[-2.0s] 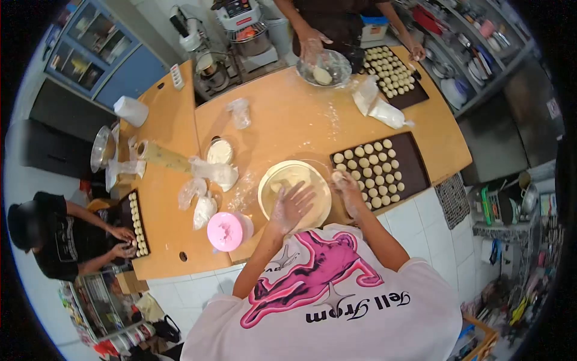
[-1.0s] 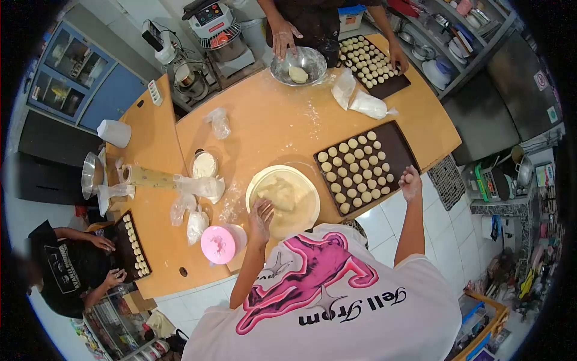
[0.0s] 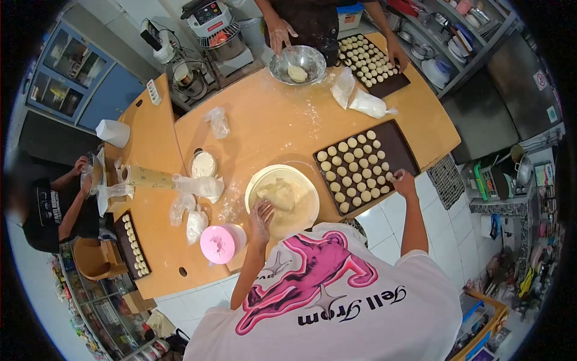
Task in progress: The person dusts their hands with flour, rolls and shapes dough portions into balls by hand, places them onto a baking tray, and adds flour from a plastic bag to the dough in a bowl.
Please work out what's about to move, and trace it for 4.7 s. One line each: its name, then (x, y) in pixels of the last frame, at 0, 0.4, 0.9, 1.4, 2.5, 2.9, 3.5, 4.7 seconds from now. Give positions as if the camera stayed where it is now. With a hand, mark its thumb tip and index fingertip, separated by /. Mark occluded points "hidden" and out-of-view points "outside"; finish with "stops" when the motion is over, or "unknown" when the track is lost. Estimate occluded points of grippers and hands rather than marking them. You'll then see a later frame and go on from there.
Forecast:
small round dough ball: (391, 178) (395, 184) (394, 186) (393, 185) (387, 189) stops
large lump of dough: (278, 193) (278, 193) (278, 193) (278, 193) (278, 193) (278, 193) (278, 193) (264, 198)
left hand: (255, 203)/(264, 200) (256, 203)/(265, 200) (256, 203)/(265, 199) (255, 203)/(265, 199) (249, 209)/(257, 204) (250, 207)/(259, 202) (251, 207)/(259, 202) (272, 190)/(262, 195)
right hand: (391, 179)/(396, 177) (394, 186)/(396, 178) (396, 188)/(400, 181) (395, 189)/(398, 180) (369, 139)/(373, 129) (374, 137)/(373, 130) (375, 141)/(379, 139) (304, 184)/(304, 174)

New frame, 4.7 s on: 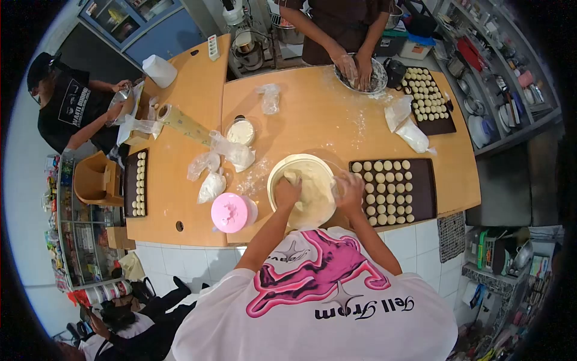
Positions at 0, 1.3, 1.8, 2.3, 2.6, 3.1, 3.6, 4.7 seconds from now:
large lump of dough: (291, 185) (315, 195) (319, 203) (318, 203) (316, 199) (299, 191) (301, 189) (302, 188)
left hand: (300, 181)/(287, 182) (321, 208)/(319, 199) (323, 215)/(319, 206) (325, 214)/(322, 204) (324, 208)/(322, 200) (309, 184)/(310, 190) (313, 178)/(307, 186) (316, 179)/(317, 184)
right hand: (334, 187)/(338, 177) (317, 177)/(313, 182) (321, 177)/(322, 189) (316, 175)/(318, 184) (306, 179)/(309, 183) (309, 189)/(305, 171) (304, 206)/(303, 200) (305, 202)/(300, 191)

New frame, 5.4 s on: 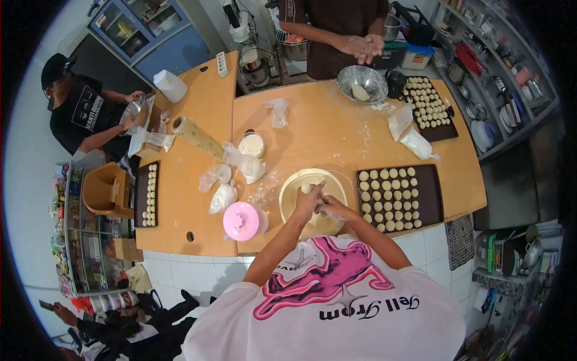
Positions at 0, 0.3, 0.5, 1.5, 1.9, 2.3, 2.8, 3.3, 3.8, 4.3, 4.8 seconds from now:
large lump of dough: (309, 195) (308, 195) (306, 195) (317, 196) (314, 196) (314, 203) (314, 205) (314, 202) (312, 202) (314, 207) (297, 204)
small dough portion: hidden hidden hidden hidden hidden hidden (330, 198) (331, 196) (330, 198) (329, 199) (340, 181)
left hand: (322, 182)/(319, 193) (320, 178)/(318, 194) (320, 180)/(317, 193) (319, 204)/(321, 195) (316, 203)/(314, 200) (322, 208)/(316, 200) (321, 208)/(320, 199) (319, 206)/(319, 197) (320, 206)/(320, 196) (324, 209)/(324, 202) (305, 204)/(304, 197)
right hand: (315, 210)/(311, 203) (315, 210)/(312, 209) (315, 210)/(312, 210) (320, 198)/(321, 185) (318, 201)/(318, 189) (320, 204)/(320, 195) (325, 203)/(325, 196) (325, 202)/(326, 194) (325, 205)/(325, 196) (327, 206)/(327, 197) (335, 190)/(335, 180)

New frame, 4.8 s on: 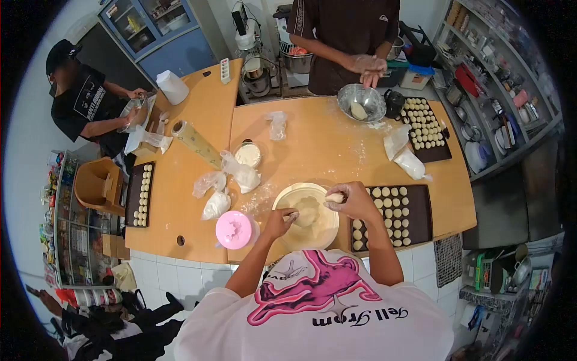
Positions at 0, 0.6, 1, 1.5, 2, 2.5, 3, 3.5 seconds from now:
small dough portion: (334, 198) (313, 209) (310, 223) (317, 224) (310, 227) (310, 230) (315, 218) (311, 215)
left hand: (298, 217)/(297, 210) (299, 189)/(312, 199) (299, 202)/(317, 190) (296, 209)/(319, 198) (292, 208)/(317, 192) (297, 212)/(321, 198) (300, 198)/(330, 192) (290, 190)/(322, 181)
right hand: (329, 206)/(329, 197) (312, 206)/(306, 208) (303, 221)/(300, 201) (307, 224)/(301, 205) (308, 229)/(299, 210) (296, 241)/(280, 223) (307, 218)/(297, 202) (299, 226)/(288, 201)

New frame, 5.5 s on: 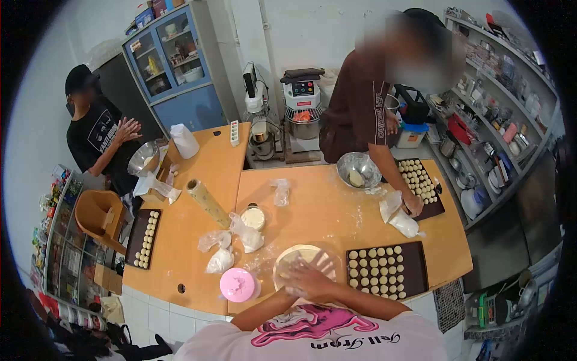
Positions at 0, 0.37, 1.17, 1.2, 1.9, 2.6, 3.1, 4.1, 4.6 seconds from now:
small dough portion: (307, 277) (305, 272) (307, 276) (307, 276) (312, 268) (308, 272) (311, 264) (308, 272) (309, 269)
right hand: (306, 253)/(318, 243) (294, 278)/(286, 260) (296, 285)/(284, 265) (295, 287)/(282, 267) (300, 268)/(292, 251) (294, 277)/(283, 258) (301, 267)/(289, 248) (297, 280)/(283, 266) (297, 260)/(294, 242)

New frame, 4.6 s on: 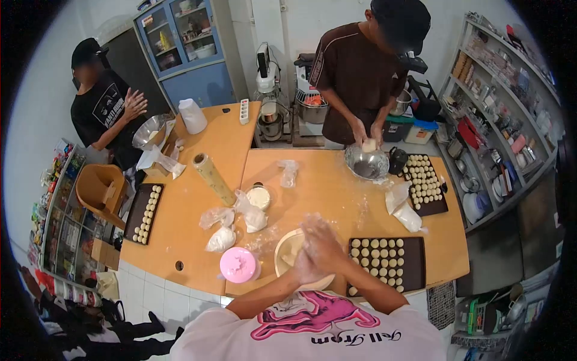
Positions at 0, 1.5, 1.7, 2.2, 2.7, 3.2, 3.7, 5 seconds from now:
small dough portion: (314, 254) (320, 251) (317, 247) (315, 257) (320, 254) (312, 251) (312, 255) (310, 236)
left hand: (302, 236)/(328, 236) (308, 229)/(337, 221) (296, 224)/(326, 218) (299, 234)/(329, 224) (310, 235)/(337, 231) (292, 228)/(320, 220) (301, 236)/(321, 226) (301, 228)/(319, 230)
right hand: (304, 244)/(301, 224) (309, 252)/(301, 232) (314, 249)/(308, 229) (303, 269)/(290, 253) (310, 254)/(302, 238) (305, 253)/(298, 236) (304, 261)/(292, 243) (319, 231)/(318, 215)

